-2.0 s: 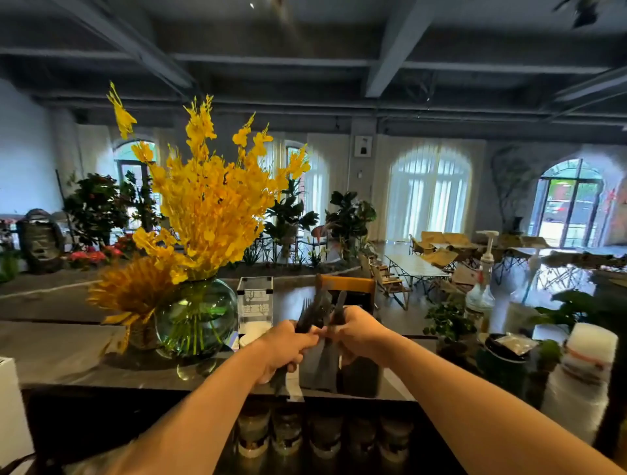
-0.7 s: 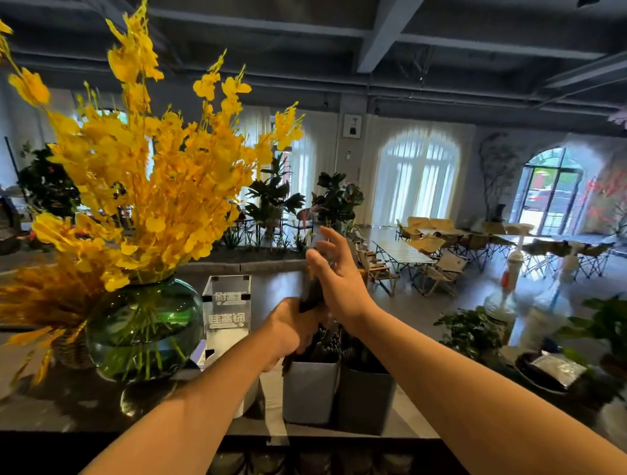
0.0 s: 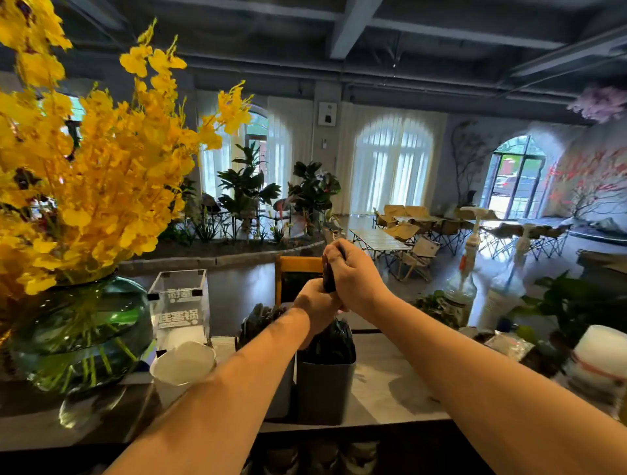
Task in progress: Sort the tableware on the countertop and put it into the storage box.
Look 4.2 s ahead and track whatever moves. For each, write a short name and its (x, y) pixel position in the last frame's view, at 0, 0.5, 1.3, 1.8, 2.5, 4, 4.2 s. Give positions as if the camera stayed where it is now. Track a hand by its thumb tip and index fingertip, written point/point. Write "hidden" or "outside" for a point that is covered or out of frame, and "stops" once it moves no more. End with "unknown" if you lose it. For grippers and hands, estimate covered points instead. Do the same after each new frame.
bunch of black plastic forks: (329, 274) (334, 271) (338, 322) (342, 324) (343, 322) (332, 327) (321, 347)
left hand: (338, 300)/(345, 303) (348, 278)/(352, 275) (355, 336)/(340, 303) (363, 334)/(342, 312) (364, 335)/(340, 310) (324, 351)/(329, 303) (318, 392)/(318, 345)
right hand: (328, 247)/(326, 264) (330, 223)/(336, 233) (342, 279)/(344, 289) (331, 261)/(325, 270) (336, 278)/(334, 292) (326, 300)/(317, 322) (318, 341)/(313, 369)

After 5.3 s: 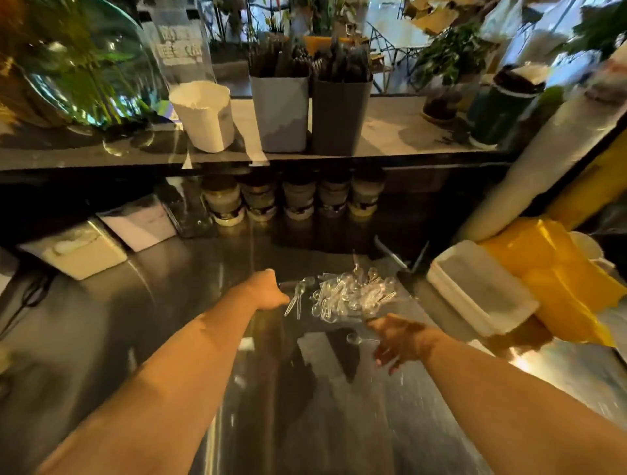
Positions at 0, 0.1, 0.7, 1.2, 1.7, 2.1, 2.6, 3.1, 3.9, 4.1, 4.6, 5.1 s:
bunch of clear plastic spoons: (348, 295) (348, 295) (348, 295) (347, 278) (353, 270) (350, 270) (356, 277) (360, 277) (362, 267) (365, 268) (363, 249) (332, 201)
left hand: (286, 301)/(271, 290) (274, 309)/(264, 305) (290, 304)/(281, 314) (316, 276)/(282, 275) (346, 281)/(316, 267) (342, 302)/(317, 262) (352, 335)/(337, 269) (366, 327)/(345, 264) (346, 301)/(342, 279) (346, 299)/(341, 285) (350, 276)/(343, 268) (330, 225)/(321, 214)
right hand: (366, 323)/(369, 340) (367, 330)/(367, 348) (347, 299)/(347, 314) (385, 284)/(406, 288) (369, 274)/(374, 275) (374, 260)/(386, 259) (346, 264)/(350, 262) (374, 276)/(377, 286) (393, 271)/(381, 278) (393, 278)/(382, 285) (385, 266)/(374, 275) (354, 204)/(333, 223)

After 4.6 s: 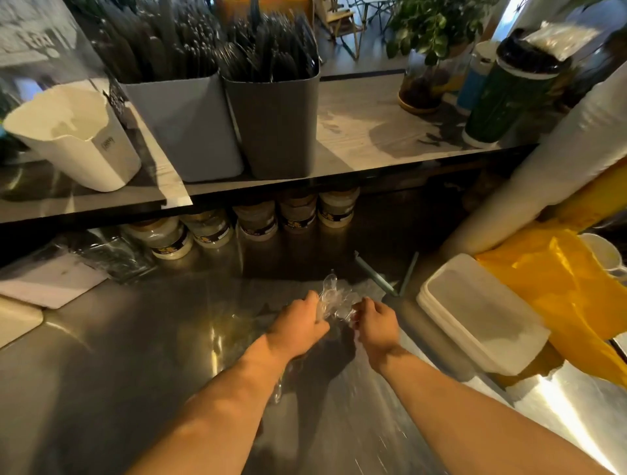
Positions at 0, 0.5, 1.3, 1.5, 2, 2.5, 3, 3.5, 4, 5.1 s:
bunch of clear plastic spoons: (333, 302) (284, 259) outside outside outside (1, 37) (17, 58) hidden hidden hidden
left hand: (324, 320)/(314, 310) (285, 280)/(274, 260) outside outside (34, 24)/(32, 51) (63, 63)/(48, 68) (57, 57)/(44, 43) (5, 16)/(27, 43) outside/(9, 56) (256, 310)/(241, 315)
right hand: (366, 301)/(353, 313) (314, 248)/(290, 271) outside outside (28, 145)/(82, 74) (36, 159)/(71, 72) (37, 158)/(78, 76) (32, 149)/(121, 88) (47, 167)/(102, 129) (315, 331)/(324, 334)

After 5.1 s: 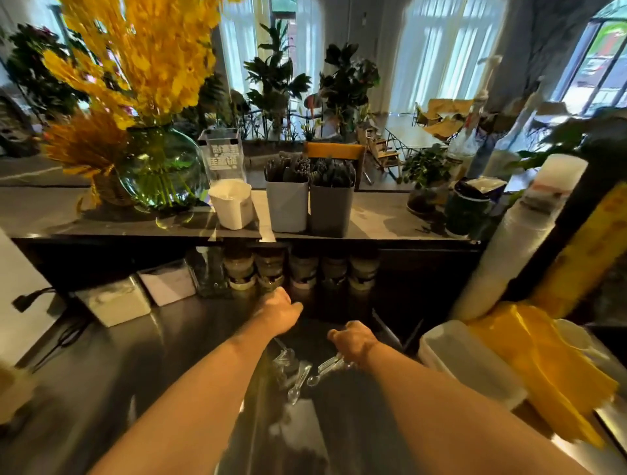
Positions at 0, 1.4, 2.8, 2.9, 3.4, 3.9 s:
bunch of clear plastic spoons: (306, 370) (313, 349) (315, 333) (315, 331) (317, 334) (320, 331)
left hand: (300, 302)/(290, 305) (307, 351)/(290, 338) (312, 349)/(306, 343) (310, 350)/(304, 340) (307, 346)/(305, 347) (306, 348)/(302, 339)
right hand: (332, 331)/(338, 338) (318, 340)/(326, 337) (333, 335)/(327, 357) (340, 335)/(335, 356) (344, 340)/(338, 359) (346, 333)/(341, 351)

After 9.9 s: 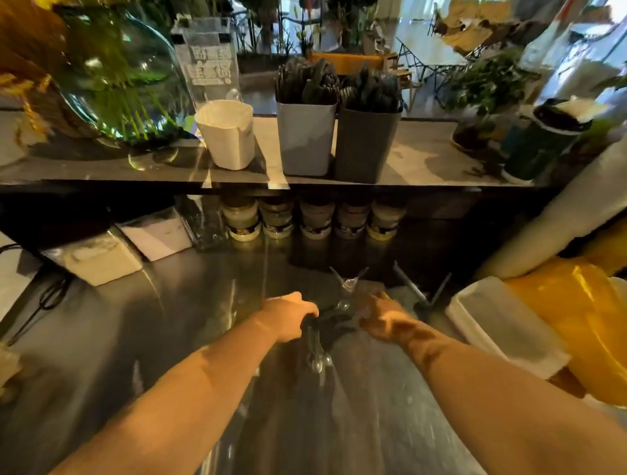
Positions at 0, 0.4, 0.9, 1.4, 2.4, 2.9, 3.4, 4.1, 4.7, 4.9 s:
few clear plastic spoons: (316, 353) (316, 353) (321, 348) (326, 338) (309, 307) (304, 307) (308, 299) (296, 253) (252, 219) (219, 184)
few clear plastic spoons: (348, 285) (348, 285) (344, 286) (337, 291) (339, 312) (348, 306) (344, 305) (317, 257) (286, 212) (269, 177)
left hand: (293, 324)/(316, 312) (304, 330)/(324, 321) (311, 337)/(315, 334) (311, 338)/(315, 330) (298, 315)/(298, 313) (302, 310)/(295, 315) (307, 302)/(295, 316) (303, 259)/(307, 270) (278, 225)/(290, 241) (256, 189)/(270, 207)
right hand: (358, 318)/(359, 299) (354, 296)/(352, 276) (348, 291)/(350, 287) (342, 290)/(340, 275) (339, 320)/(345, 318) (349, 313)/(350, 310) (350, 305)/(352, 307) (314, 261)/(307, 269) (273, 218)/(268, 227) (249, 189)/(246, 193)

